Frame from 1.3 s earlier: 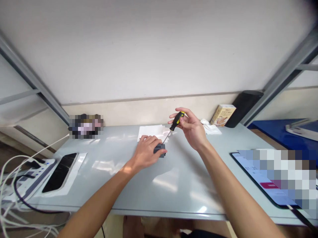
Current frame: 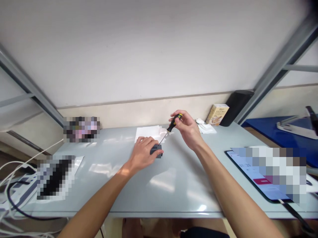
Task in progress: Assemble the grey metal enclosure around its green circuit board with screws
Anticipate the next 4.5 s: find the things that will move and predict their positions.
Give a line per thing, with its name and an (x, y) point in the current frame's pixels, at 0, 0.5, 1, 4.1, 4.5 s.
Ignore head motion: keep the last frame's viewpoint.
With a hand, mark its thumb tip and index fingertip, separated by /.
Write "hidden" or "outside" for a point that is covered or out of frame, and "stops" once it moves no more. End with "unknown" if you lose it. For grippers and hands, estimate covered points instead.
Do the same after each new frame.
black and yellow screwdriver: (171, 127) (171, 127) (171, 127) hidden (173, 151)
grey enclosure base with green circuit board: (156, 149) (156, 150) (156, 150) (150, 148) (153, 156)
grey metal enclosure cover: (157, 155) (157, 155) (157, 155) (150, 154) (153, 152)
left hand: (161, 149)/(158, 147) (161, 149)/(158, 147) (161, 150)/(158, 147) (143, 141)/(146, 139) (152, 147)/(154, 145)
right hand: (175, 119)/(175, 115) (173, 122)/(175, 114) (173, 123)/(173, 113) (182, 148)/(180, 153) (164, 151)/(166, 155)

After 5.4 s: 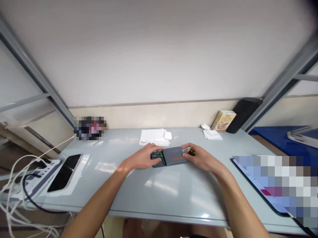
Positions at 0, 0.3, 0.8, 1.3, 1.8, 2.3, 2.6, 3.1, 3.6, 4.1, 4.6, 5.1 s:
black and yellow screwdriver: (191, 152) (207, 143) (180, 143) (182, 145) (182, 143) (184, 143) (184, 143) (184, 144) (183, 144) (182, 146) stops
grey metal enclosure cover: (175, 155) (182, 157) stops
left hand: (161, 159)/(166, 150) (152, 157)/(161, 153) (147, 156)/(159, 155) (166, 158)/(167, 156) (165, 156)/(163, 158) (160, 138)/(159, 140) (161, 140)/(159, 141) (104, 132)/(95, 126) (112, 133)/(106, 125) (132, 139)/(135, 139) (106, 136)/(93, 129) (128, 138)/(127, 130)
right hand: (183, 154)/(182, 150) (195, 141)/(200, 142) (174, 141)/(178, 138) (182, 135)/(191, 134) (185, 132)/(194, 134) (187, 134)/(197, 135) (187, 135)/(195, 136) (185, 135)/(194, 135) (185, 136)/(193, 136) (183, 135)/(190, 133) (182, 135)/(187, 133) (182, 135)/(187, 132)

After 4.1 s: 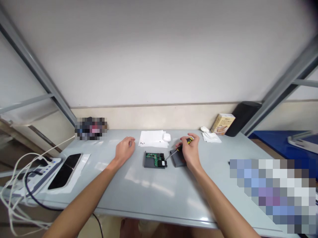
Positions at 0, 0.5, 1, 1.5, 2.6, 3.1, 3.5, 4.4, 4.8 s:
black and yellow screwdriver: (180, 148) (179, 146) (179, 147) (179, 147) (180, 142) (179, 142) (174, 142) (166, 147) (164, 148)
left hand: (132, 140)/(134, 140) (106, 136)/(94, 129) (128, 138)/(127, 130) (158, 163)/(162, 154) (160, 167)/(162, 153) (156, 164)/(158, 151) (151, 157)/(153, 155) (149, 155)/(153, 156) (148, 152)/(152, 155)
right hand: (182, 137)/(188, 135) (180, 137)/(185, 135) (180, 137)/(185, 135) (180, 135)/(184, 136) (181, 137)/(190, 136) (179, 135)/(188, 133) (169, 142)/(174, 137) (163, 146)/(168, 143) (164, 146)/(168, 144)

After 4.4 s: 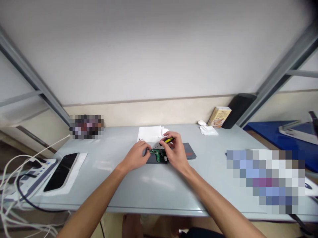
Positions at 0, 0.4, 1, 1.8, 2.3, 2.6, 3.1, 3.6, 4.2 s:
black and yellow screwdriver: (165, 142) (163, 143) (152, 134) (154, 135) (155, 136) (154, 135) (155, 135) (155, 136) (157, 135)
right hand: (162, 141)/(167, 138) (163, 141)/(167, 139) (148, 131)/(145, 129) (153, 130)/(151, 125) (153, 129)/(153, 129) (156, 128)/(153, 125) (155, 128)/(153, 125) (156, 127)/(154, 125) (160, 125)/(155, 124)

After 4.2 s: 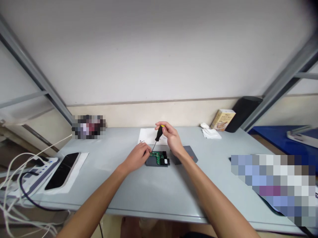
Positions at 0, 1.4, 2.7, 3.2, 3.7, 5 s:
right hand: (161, 127)/(157, 126) (160, 128)/(156, 124) (155, 135)/(155, 129) (157, 133)/(155, 126) (159, 130)/(157, 128) (166, 123)/(159, 129)

